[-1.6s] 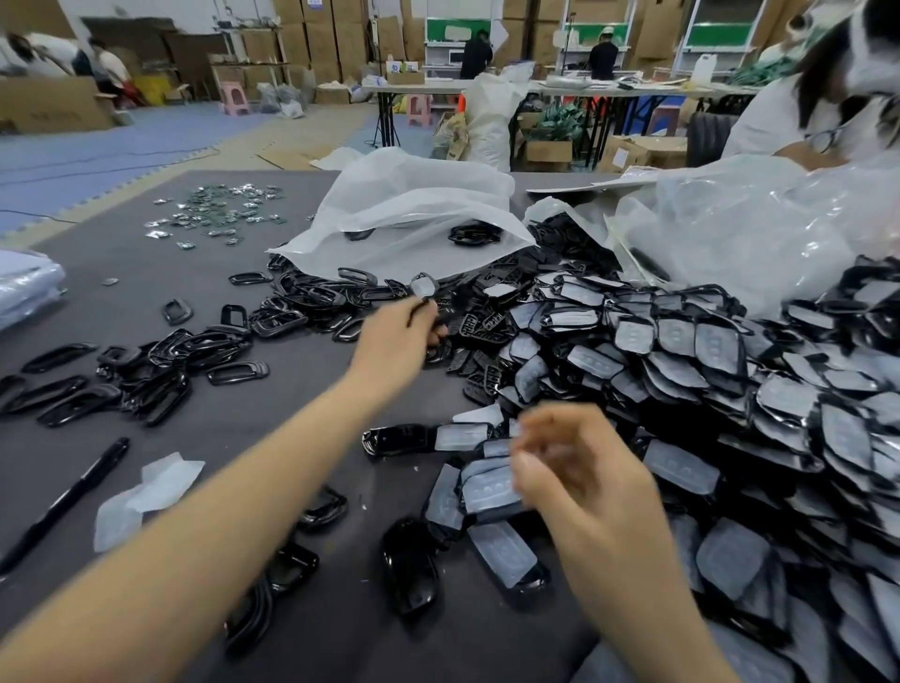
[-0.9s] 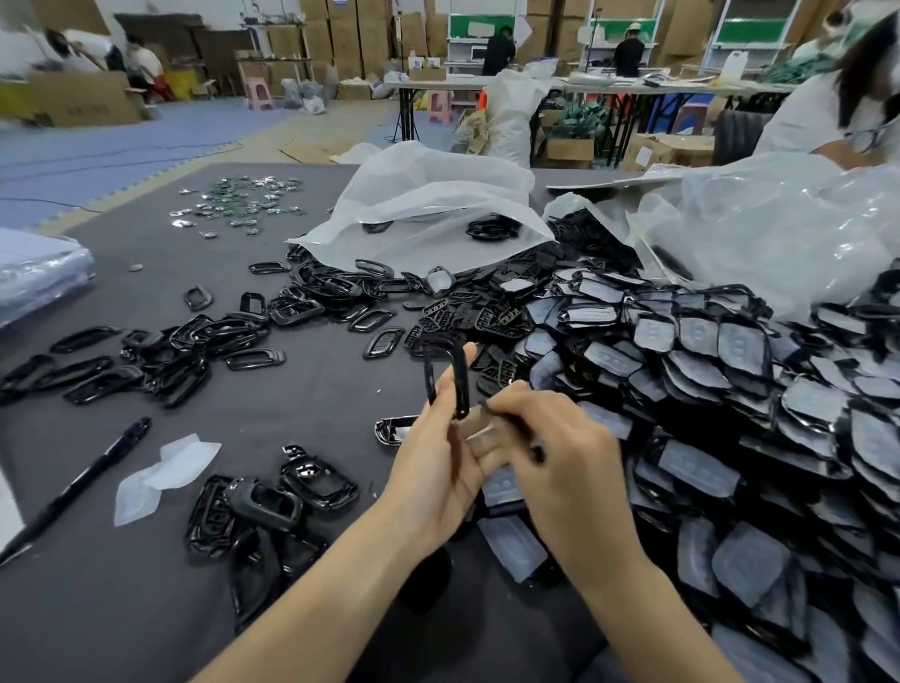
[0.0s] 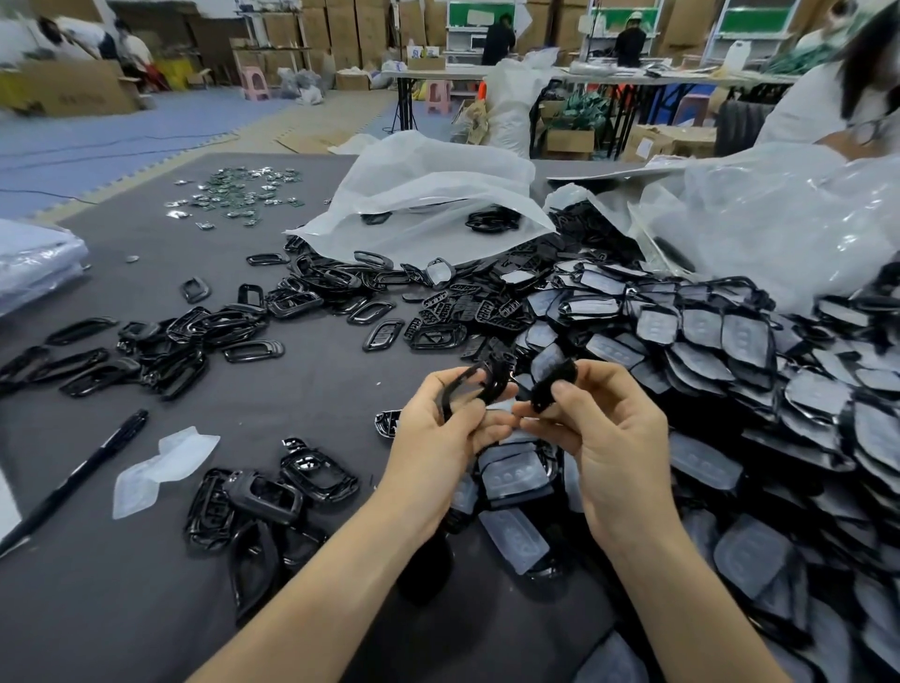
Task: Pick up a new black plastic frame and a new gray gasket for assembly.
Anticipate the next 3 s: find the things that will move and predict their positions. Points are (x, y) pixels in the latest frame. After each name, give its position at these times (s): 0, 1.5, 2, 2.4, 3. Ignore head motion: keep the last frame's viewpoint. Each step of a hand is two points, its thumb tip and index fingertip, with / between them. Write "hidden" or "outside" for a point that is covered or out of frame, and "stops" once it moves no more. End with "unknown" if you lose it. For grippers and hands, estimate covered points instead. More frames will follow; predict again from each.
black plastic frame: (471, 389) (481, 384) (499, 391) (511, 407) (519, 405)
dark button insert: (550, 377) (548, 373) (513, 391) (515, 410) (522, 406)
left hand: (481, 404)/(489, 376) (474, 392)/(486, 375) (498, 398)/(515, 392) (505, 409)/(522, 408) (501, 395)/(516, 403)
right hand: (553, 383)/(556, 379) (558, 382)/(567, 384) (528, 403)/(517, 406) (528, 407)/(524, 420) (530, 400)/(534, 386)

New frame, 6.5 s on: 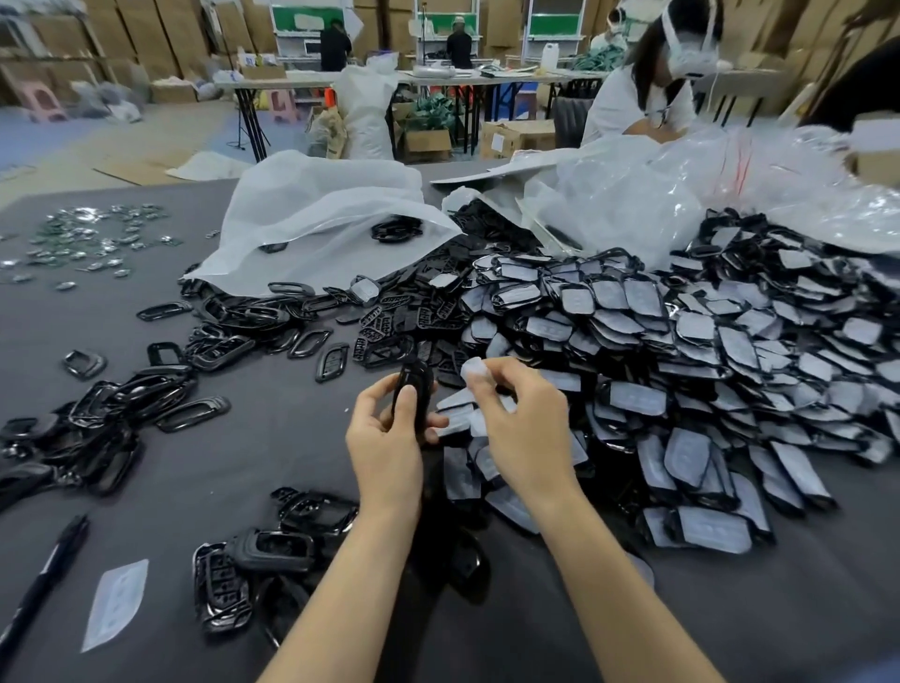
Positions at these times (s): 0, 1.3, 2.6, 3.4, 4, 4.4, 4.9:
black plastic frame: (412, 394) (453, 400) (460, 407) (473, 401) (480, 402) (490, 414) (503, 410)
dark button insert: (412, 393) (453, 399) hidden (475, 399) hidden hidden hidden
translucent gray gasket: (475, 370) (504, 395) (497, 408) (487, 416) (485, 417) (494, 419) (499, 421)
left hand: (409, 381)/(414, 376) (448, 400)/(449, 365) (473, 410)/(478, 406) (472, 413)/(471, 369) (476, 414)/(475, 385) (484, 421)/(493, 383) (486, 426)/(495, 388)
right hand: (469, 369)/(463, 376) (500, 397)/(507, 360) (475, 409)/(477, 401) (491, 396)/(493, 373) (491, 399)/(495, 394) (497, 398)/(502, 393) (500, 400)/(514, 390)

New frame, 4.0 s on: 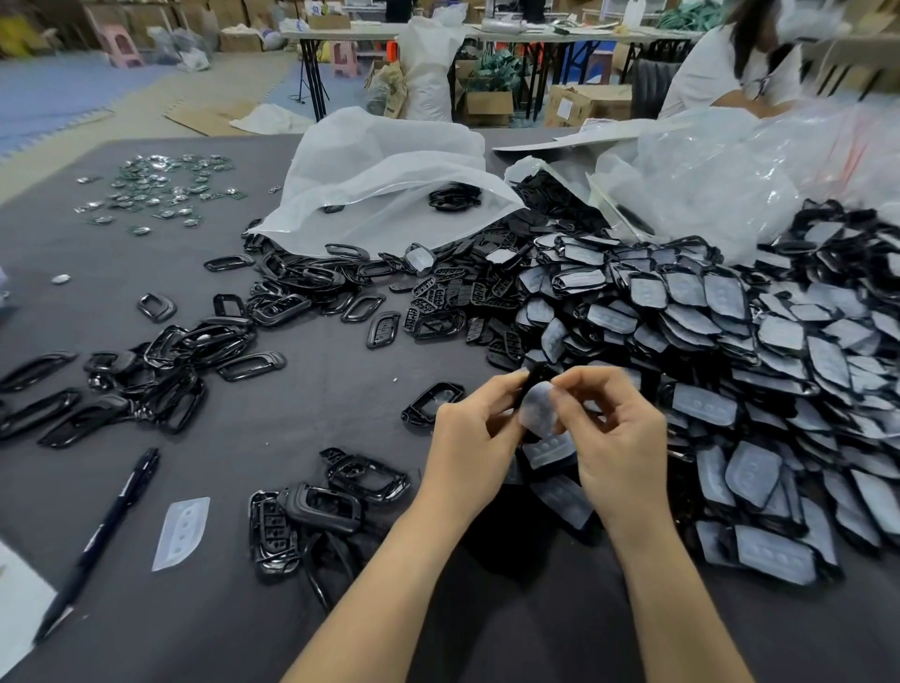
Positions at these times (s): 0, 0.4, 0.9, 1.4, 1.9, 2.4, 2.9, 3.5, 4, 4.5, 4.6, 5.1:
black plastic frame: (533, 391) (542, 405) (555, 403) (553, 407) (559, 407) (548, 412) (547, 411) (551, 408) (569, 404) (552, 406) stops
translucent gray gasket: (539, 408) (548, 412) (552, 415) (551, 418) (559, 410) (548, 414) (547, 414) (551, 409) (567, 402) hidden hidden hidden
left hand: (526, 402)/(528, 373) (535, 411)/(548, 373) (536, 416)/(549, 379) (531, 419)/(558, 363) (535, 402)/(555, 388) (528, 392)/(549, 393) (532, 401)/(547, 399) (546, 406)/(552, 386) (569, 432)/(592, 389) (539, 404)/(556, 390) (537, 405)/(542, 402) (533, 398)/(535, 400)
right hand: (546, 390)/(552, 386) (551, 390)/(559, 386) (553, 392)/(571, 384) (555, 395)/(559, 379) (571, 393)/(574, 368) (564, 390)/(551, 384) (557, 392)/(553, 379) (574, 381)/(564, 374) (587, 380)/(578, 374) (567, 386)/(558, 383) stops

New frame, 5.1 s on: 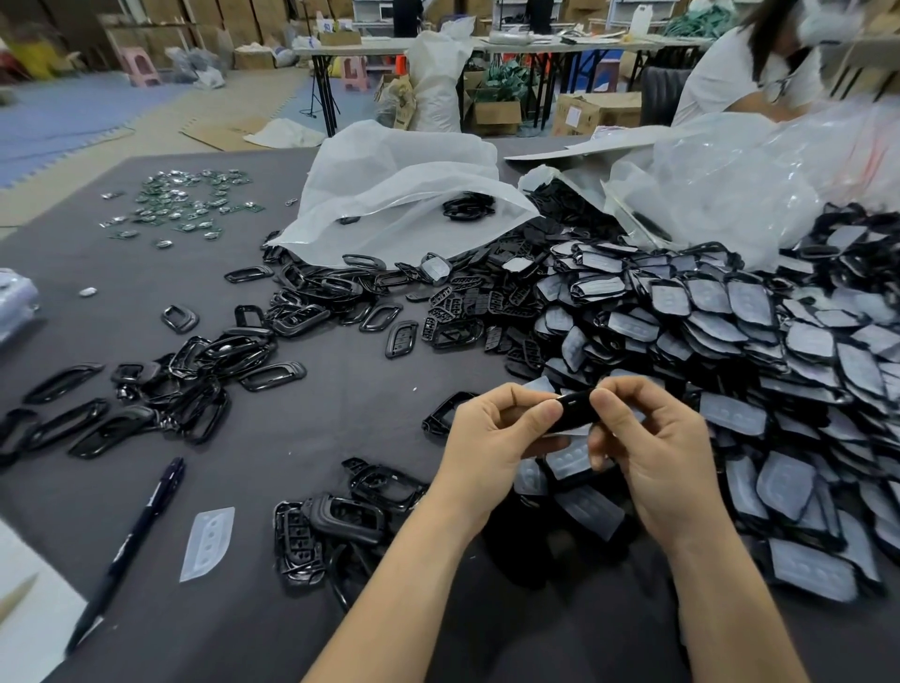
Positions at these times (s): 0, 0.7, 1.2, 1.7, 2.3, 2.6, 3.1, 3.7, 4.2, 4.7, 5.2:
black plastic frame: (574, 411) (590, 399) (578, 390) (578, 399) (573, 412) (572, 416) (575, 424) (569, 433) (567, 432) (598, 410) (590, 414)
dark button insert: (574, 411) (577, 399) (579, 390) (578, 399) (573, 412) (572, 416) (575, 424) (569, 433) (567, 435) (578, 424) (590, 412)
translucent gray gasket: hidden (597, 394) (580, 389) (578, 399) (573, 413) (572, 418) (575, 425) (569, 436) (567, 438) (604, 407) hidden
left hand: (558, 407)/(559, 409) (580, 417)/(574, 414) (564, 408)/(571, 407) (561, 413)/(565, 388) (552, 398)/(570, 405) (550, 404)/(569, 410) (562, 406)/(574, 411) (554, 412)/(557, 433) (562, 415)/(555, 414) (572, 423)/(591, 396) (560, 423)/(590, 401)
right hand: (597, 392)/(587, 397) (616, 388)/(603, 370) (597, 392)/(613, 363) (603, 395)/(607, 370) (590, 391)/(587, 391) (588, 394)/(588, 396) (589, 395)/(586, 402) (572, 406)/(570, 408) (573, 403)/(569, 409) (616, 376)/(601, 396) (624, 385)/(610, 407)

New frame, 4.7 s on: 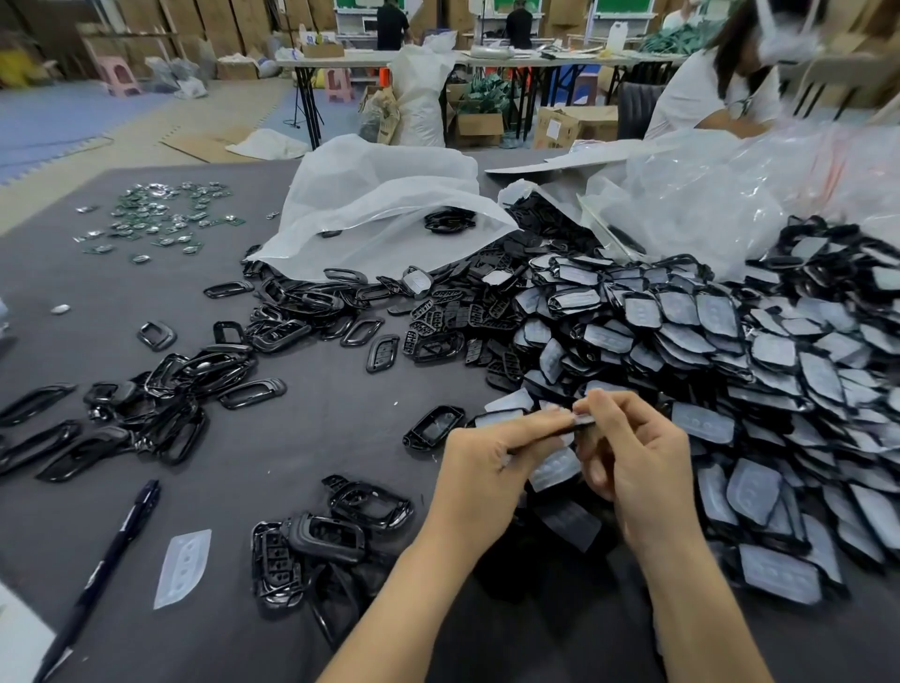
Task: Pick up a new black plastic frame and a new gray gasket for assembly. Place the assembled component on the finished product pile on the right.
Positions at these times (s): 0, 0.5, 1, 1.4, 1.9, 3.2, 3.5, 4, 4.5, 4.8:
black plastic frame: (574, 423) (565, 427) (570, 427) (558, 412) (559, 416) (566, 410) (562, 377) (791, 337) hidden hidden
dark button insert: (554, 436) (565, 424) (570, 424) (558, 408) (559, 411) (566, 407) (560, 377) hidden hidden hidden
translucent gray gasket: (181, 568) (181, 568) (181, 568) (181, 568) (181, 568) (181, 568) (181, 568) (202, 562) (436, 424) (561, 403)
left hand: (549, 436)/(567, 409) (536, 436)/(565, 414) (542, 434)/(564, 411) (528, 418)/(548, 398) (535, 416)/(557, 399) (532, 409)/(558, 394) (509, 394)/(516, 377) (202, 593)/(203, 555) (413, 415)/(409, 383) (542, 368)/(550, 383)
right hand: (590, 390)/(576, 409) (597, 398)/(585, 420) (603, 394)/(589, 412) (594, 395)/(582, 403) (587, 405)/(574, 407) (583, 403)/(585, 405) (570, 371)/(585, 374) (793, 347)/(800, 331) (613, 378)/(605, 347) (555, 415)/(570, 419)

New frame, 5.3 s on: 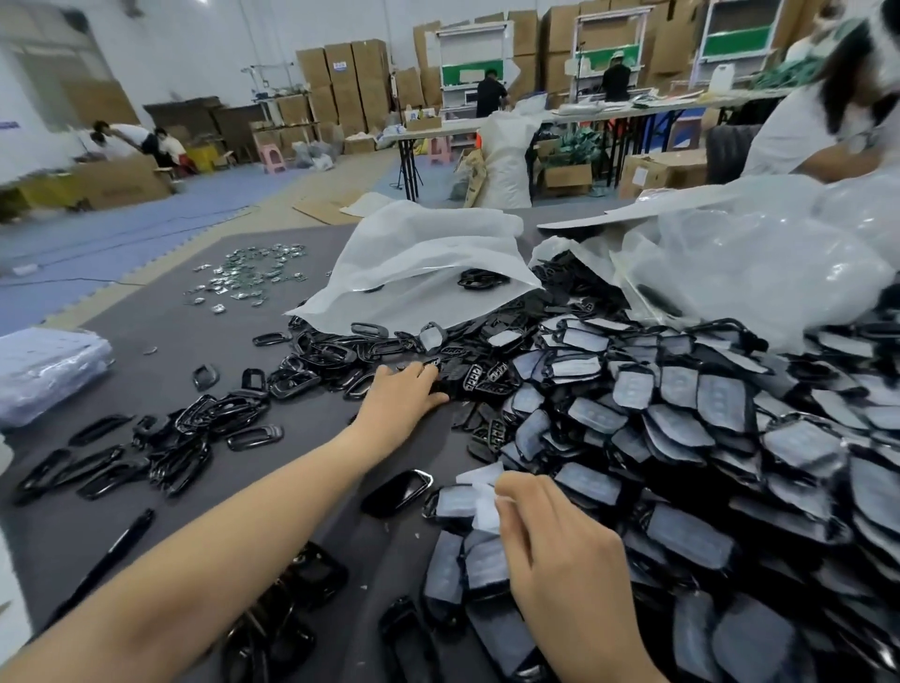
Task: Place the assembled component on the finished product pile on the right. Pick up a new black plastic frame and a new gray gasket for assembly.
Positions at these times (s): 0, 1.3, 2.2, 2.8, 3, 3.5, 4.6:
black plastic frame: hidden (465, 483) (407, 454) (416, 453) (411, 442) (428, 443) (451, 462)
dark button insert: hidden (476, 489) (486, 466) (497, 473) (491, 473) (479, 486) (470, 486)
left hand: (447, 389)/(426, 374) (461, 474)/(473, 487) (441, 470)/(456, 452) (439, 469)/(461, 449) (435, 451)/(455, 438) (445, 461)/(455, 440) (438, 469)/(457, 444)
right hand: (501, 500)/(498, 489) (488, 483)/(484, 484) (505, 464)/(508, 467) (489, 483)/(493, 477) (496, 471)/(499, 478) (504, 472)/(506, 491) (493, 474)/(486, 481)

